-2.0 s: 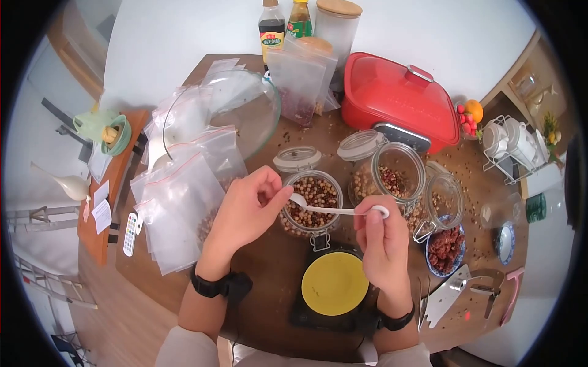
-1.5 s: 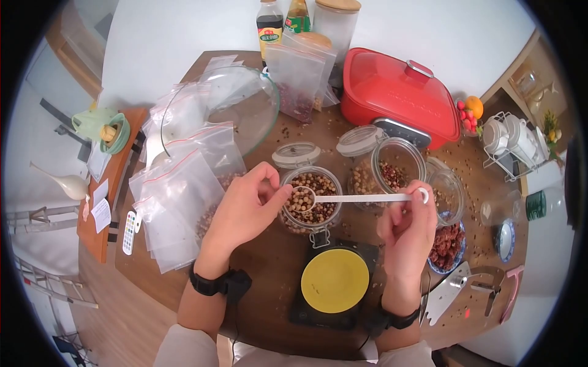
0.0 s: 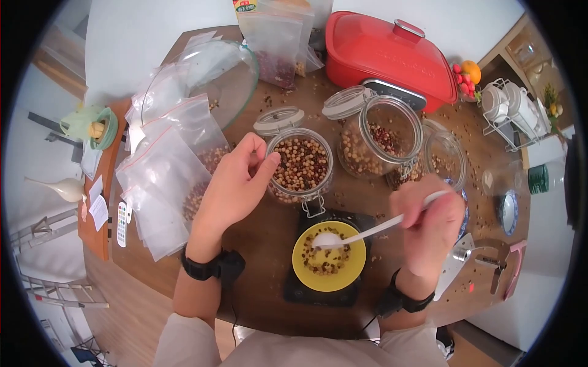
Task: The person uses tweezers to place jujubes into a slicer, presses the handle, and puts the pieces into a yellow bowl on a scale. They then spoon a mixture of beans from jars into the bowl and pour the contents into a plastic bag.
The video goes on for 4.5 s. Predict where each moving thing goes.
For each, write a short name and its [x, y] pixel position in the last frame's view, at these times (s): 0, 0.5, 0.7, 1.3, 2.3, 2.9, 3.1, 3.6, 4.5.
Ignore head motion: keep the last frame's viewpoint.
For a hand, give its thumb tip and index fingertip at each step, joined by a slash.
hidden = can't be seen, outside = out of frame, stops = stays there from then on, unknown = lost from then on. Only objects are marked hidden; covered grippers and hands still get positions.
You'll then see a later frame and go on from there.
white long-handled plastic spoon: [375, 229] [366, 166] [339, 164] [337, 179] [381, 165] [384, 206] [372, 217] [388, 222] [320, 168]
right hand: [446, 195]/[404, 217] [449, 166]/[411, 164] [371, 175]/[357, 171] [378, 160]/[356, 172] [468, 153]/[446, 155] [441, 146]/[409, 171] [415, 173]/[373, 208] [478, 176]/[431, 208] [365, 166]/[338, 172]

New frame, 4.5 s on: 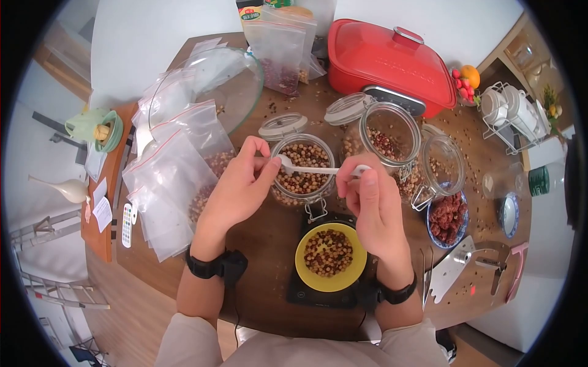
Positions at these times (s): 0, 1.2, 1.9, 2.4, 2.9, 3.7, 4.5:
white long-handled plastic spoon: [322, 171] [375, 158] [391, 208] [382, 225] [400, 242] [414, 328] [536, 236]
small glass clip-top jar of beans: [302, 171] [302, 171] [302, 171] [302, 171] [302, 171] [301, 156] [286, 139]
left hand: [277, 161]/[267, 158] [269, 148]/[269, 160] [273, 152]/[271, 158] [279, 162]/[268, 160] [281, 168]/[267, 164] [312, 192]/[292, 180] [405, 176]/[391, 161]
right hand: [364, 169]/[339, 175] [461, 160]/[435, 158] [460, 149]/[435, 170] [445, 164]/[408, 210] [470, 182]/[438, 241] [457, 310]/[431, 317] [548, 281]/[538, 263]

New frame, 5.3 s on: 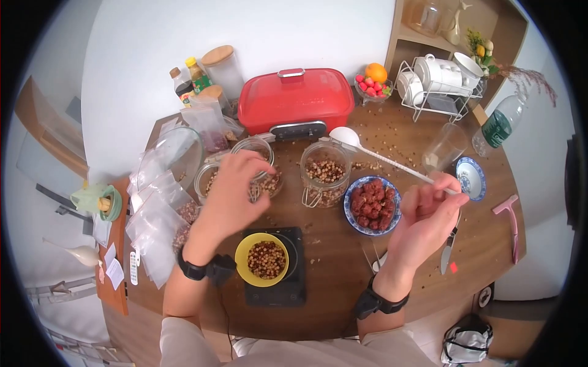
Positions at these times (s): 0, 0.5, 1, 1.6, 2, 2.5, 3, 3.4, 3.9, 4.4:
white long-handled plastic spoon: [393, 163] [366, 171] [330, 178] [323, 180] [343, 180] [331, 174] [334, 179] [338, 178] [339, 177] [320, 179]
medium glass clip-top jar of beans: [325, 174] [321, 177] [310, 192] stops
left hand: [270, 192]/[266, 173] [308, 205]/[308, 187] [274, 215]/[273, 203] [266, 226]/[265, 222] stops
right hand: [469, 194]/[433, 181] [400, 172]/[387, 175] [337, 174]/[335, 174] [339, 167]/[332, 177] [387, 157]/[369, 167] [344, 176]/[339, 182] [351, 163]/[343, 176] [387, 157]/[368, 170] [386, 169]/[365, 175] [338, 167]/[329, 179]

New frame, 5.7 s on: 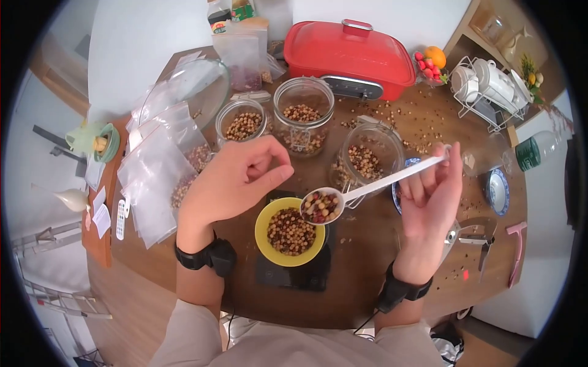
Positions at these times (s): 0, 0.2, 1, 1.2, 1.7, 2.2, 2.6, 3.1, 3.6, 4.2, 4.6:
white long-handled plastic spoon: [379, 184] [360, 198] [324, 225] [382, 199] [433, 149] [418, 152] [419, 157] [429, 152] [378, 176] [323, 201] [427, 174]
left hand: [284, 172]/[280, 168] [282, 178]/[278, 174] [291, 192]/[286, 188] [292, 187]/[289, 183] [302, 190]/[297, 185] [301, 193]/[300, 186] [300, 194]/[298, 187] [302, 192]/[298, 186] [291, 162]/[291, 166] [290, 162]/[287, 168] [295, 165]/[288, 171]
right hand: [459, 144]/[438, 151] [439, 141]/[414, 155] [412, 176]/[358, 203] [483, 167]/[432, 185] [485, 162]/[441, 163] [442, 140]/[416, 157] [476, 145]/[447, 148] [494, 164]/[475, 158] [458, 147]/[427, 154] [417, 192]/[357, 213] [518, 199]/[484, 208]

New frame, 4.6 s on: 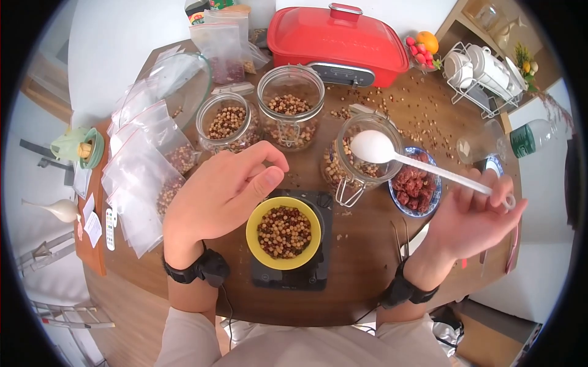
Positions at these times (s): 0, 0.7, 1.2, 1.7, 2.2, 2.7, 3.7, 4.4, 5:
white long-handled plastic spoon: [430, 169] [383, 148] [415, 150] stops
yellow bowl: [283, 233] [283, 233] [283, 233] [283, 233] [283, 233] [277, 236] [310, 150] [304, 148] [299, 157]
clear zip bag with beans: [147, 174] [147, 174] [147, 174] [153, 179] [162, 219] [216, 231] [238, 201] [248, 204] [254, 209]
left hand: [285, 168]/[277, 172] [284, 180]/[281, 178] [266, 250]/[255, 233] [126, 172]/[115, 166] [112, 217]/[111, 230] [192, 248]/[183, 247] [210, 217]/[202, 215] [206, 221]/[210, 214] [215, 221]/[221, 213]
right hand: [524, 196]/[490, 206] [350, 188]/[364, 162] [370, 169]/[379, 145] [453, 152]/[505, 126] [307, 255]/[309, 244] [250, 263]/[244, 236] [361, 164]/[370, 179] [328, 148]/[354, 176] [306, 159]/[351, 189]

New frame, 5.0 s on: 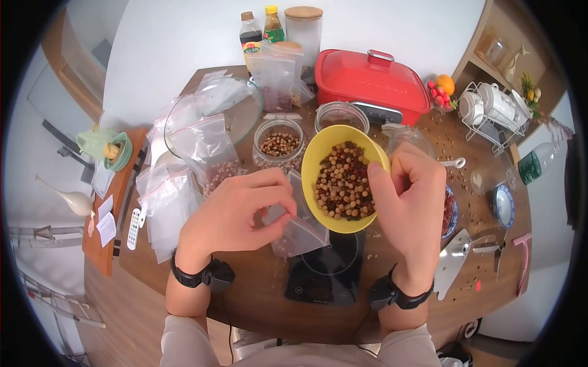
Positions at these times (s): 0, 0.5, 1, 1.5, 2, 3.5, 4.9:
yellow bowl: [345, 179] [333, 184] [330, 184] [328, 185] [328, 183] [322, 180] [338, 171]
clear zip bag with beans: [300, 223] [295, 233] [292, 235] [291, 236] [291, 237] [286, 235] [273, 225]
left hand: [281, 220]/[289, 213] [279, 221]/[288, 214] [275, 221]/[285, 214] [273, 222]/[284, 213] [272, 222]/[283, 214] [269, 221]/[279, 215] [271, 220]/[272, 216]
right hand: [370, 169]/[400, 192] [356, 177]/[393, 195] [350, 179]/[390, 195] [348, 185]/[388, 197] [341, 187]/[385, 200] [331, 203]/[379, 211] [316, 212]/[377, 220]

